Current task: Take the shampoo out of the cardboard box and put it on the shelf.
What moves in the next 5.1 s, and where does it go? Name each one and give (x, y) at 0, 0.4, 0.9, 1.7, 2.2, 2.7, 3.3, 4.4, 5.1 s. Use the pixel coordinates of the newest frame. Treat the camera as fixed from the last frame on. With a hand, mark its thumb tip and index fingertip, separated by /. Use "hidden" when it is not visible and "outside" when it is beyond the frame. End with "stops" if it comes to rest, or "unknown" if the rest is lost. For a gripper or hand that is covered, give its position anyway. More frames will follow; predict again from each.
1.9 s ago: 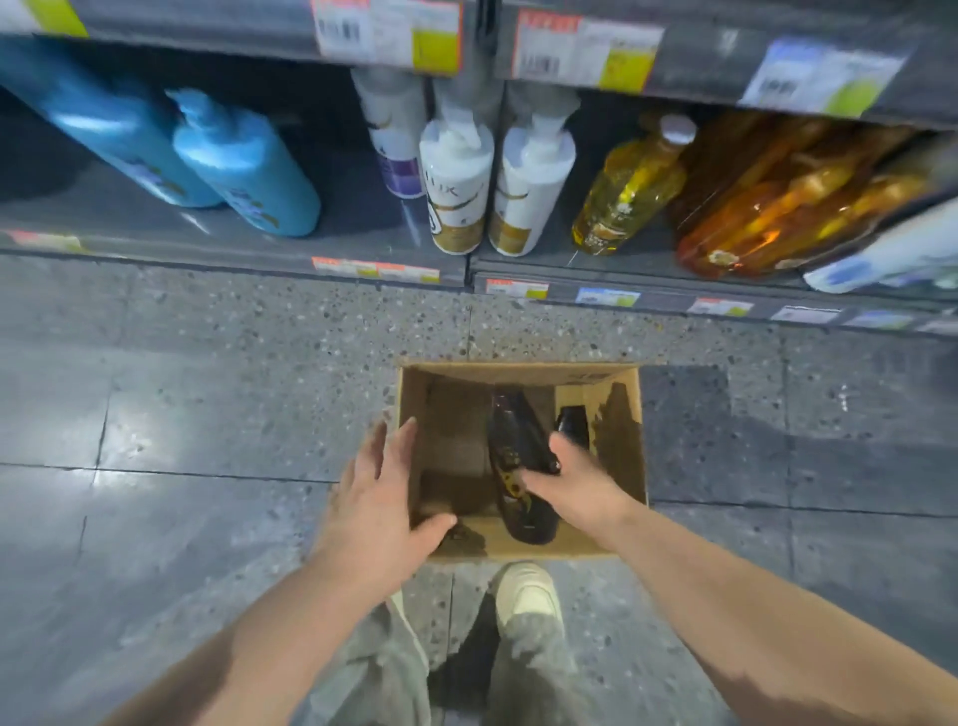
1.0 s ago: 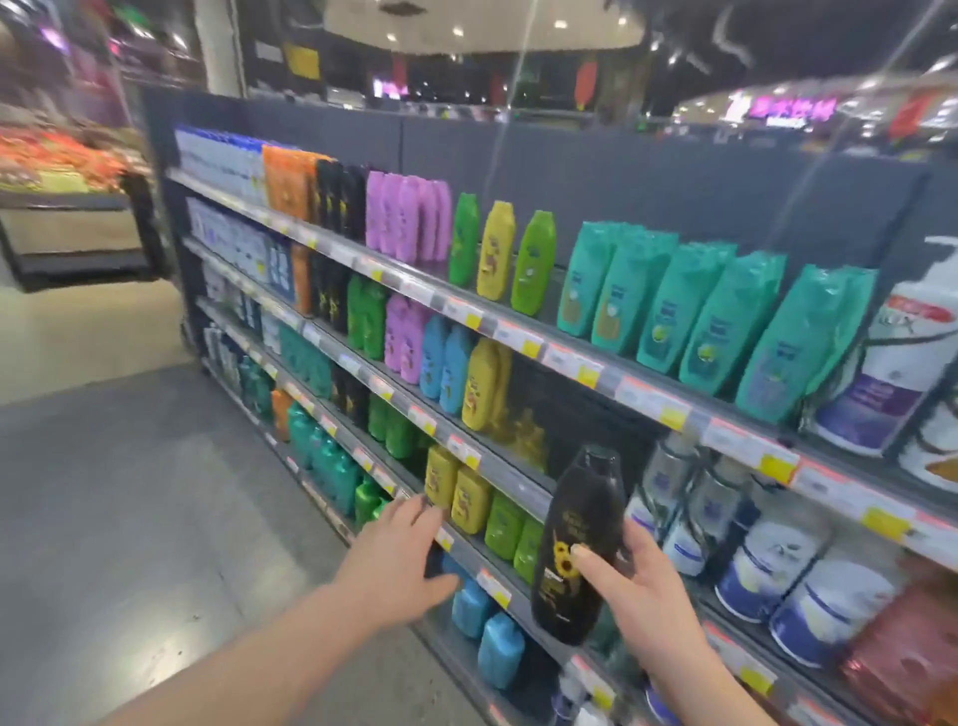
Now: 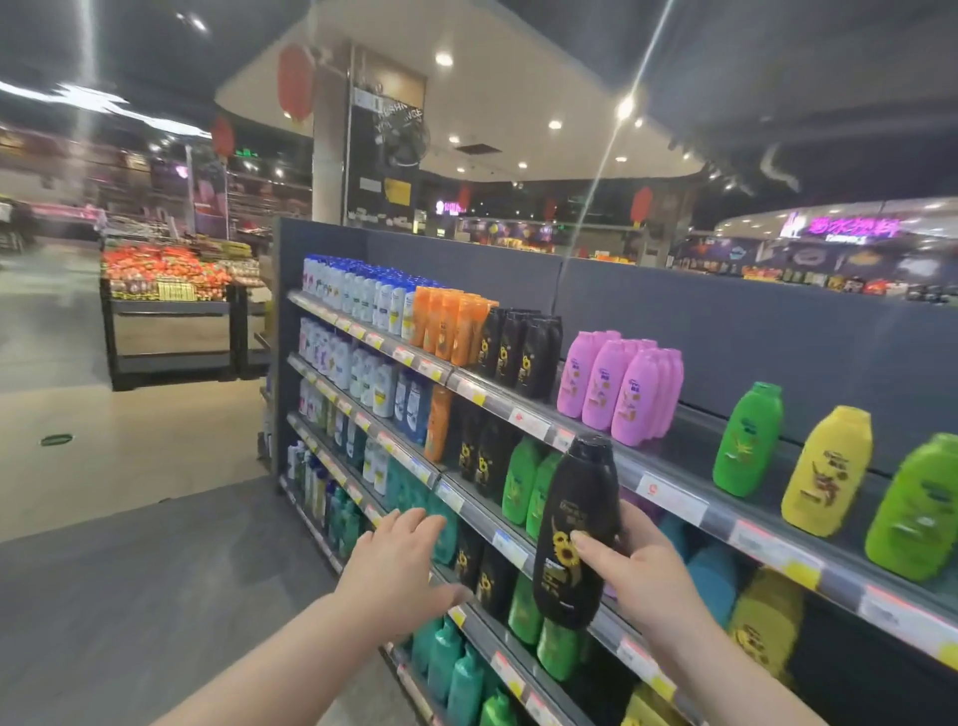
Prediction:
black shampoo bottle with sunflower label: (576, 530) (538, 407) (536, 354) (520, 353) (526, 357) (534, 364) (544, 365) (548, 363) (535, 358)
left hand: (471, 582)/(447, 509) (467, 436)/(454, 396) (503, 384)/(498, 361) (522, 380)/(509, 376) (509, 366)/(504, 343) (512, 378)/(503, 336) (512, 378)/(500, 336) (506, 378)/(498, 338) (530, 479)/(555, 461)
right hand: (572, 539)/(574, 507) (532, 412)/(542, 391) (531, 358)/(543, 341) (518, 356)/(536, 346) (520, 365)/(544, 347) (511, 386)/(556, 365) (522, 386)/(547, 379) (528, 383)/(562, 372) (573, 511)/(615, 493)

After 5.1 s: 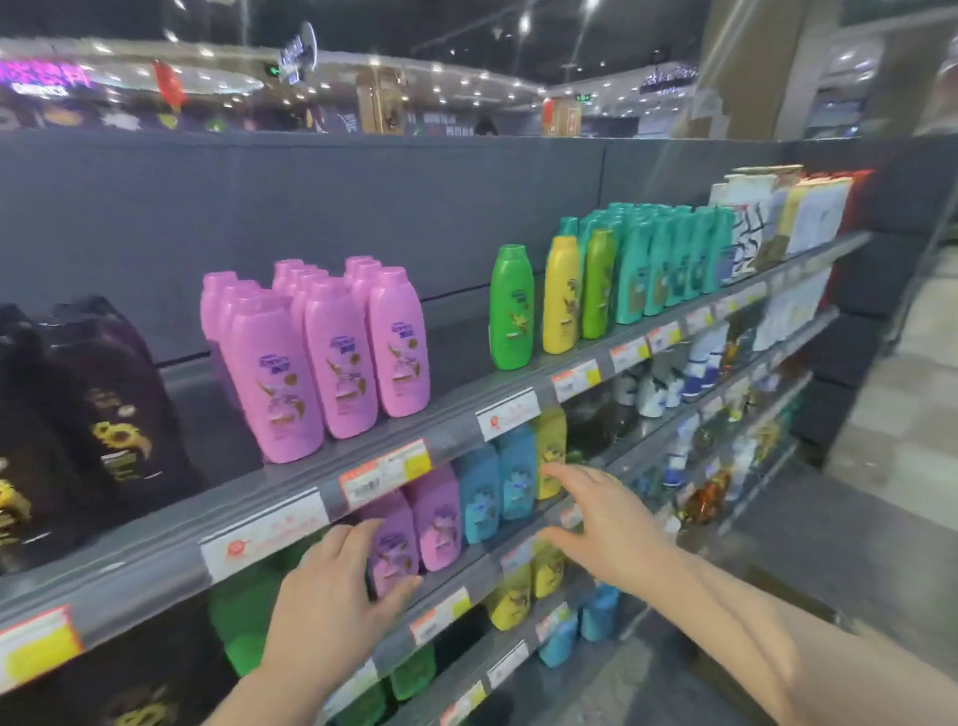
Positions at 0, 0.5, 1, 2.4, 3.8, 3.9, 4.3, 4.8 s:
black shampoo bottle with sunflower label: hidden (792, 619) (792, 619) (774, 597) (793, 564) (801, 539) (835, 430) (885, 366)
left hand: (422, 576)/(387, 518) (863, 617)/(796, 563) (905, 594)/(839, 550) (789, 622)/(751, 616) (793, 600)/(758, 594) (801, 580)/(764, 574) (848, 489)/(805, 486) (955, 446)/(943, 438)
right hand: (535, 522)/(533, 455) outside outside (791, 618)/(778, 615) (797, 575)/(791, 567) (806, 551)/(799, 541) (851, 443)/(829, 428) outside/(919, 354)

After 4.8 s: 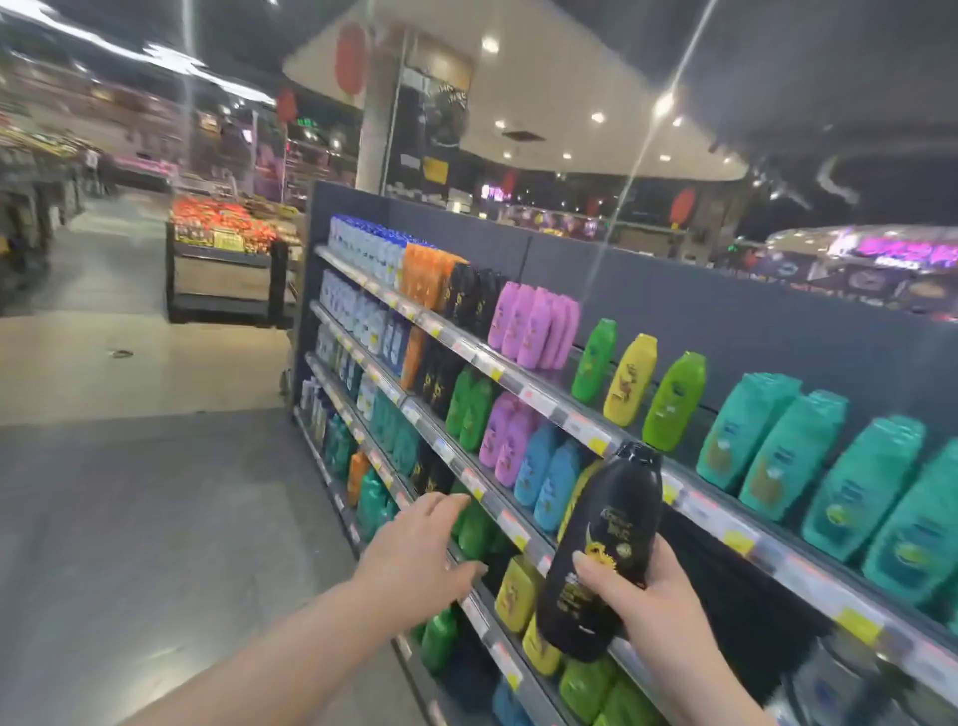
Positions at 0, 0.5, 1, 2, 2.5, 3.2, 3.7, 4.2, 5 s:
black shampoo bottle with sunflower label: (602, 551) (407, 377) (451, 317) (490, 321) (498, 322) (496, 322) (490, 317) (477, 305) (472, 307)
left hand: (484, 557)/(469, 484) (344, 373)/(342, 338) (389, 321)/(389, 300) (458, 320)/(463, 314) (462, 318)/(459, 319) (466, 315)/(459, 317) (461, 294)/(464, 284) (470, 280)/(477, 269) (468, 283)/(478, 270)
right hand: (568, 571)/(592, 532) (371, 370)/(400, 349) (430, 316)/(445, 302) (465, 326)/(484, 318) (473, 329)/(492, 325) (475, 331)/(488, 325) (476, 313)/(501, 309) (483, 282)/(496, 277) (469, 279)/(480, 271)

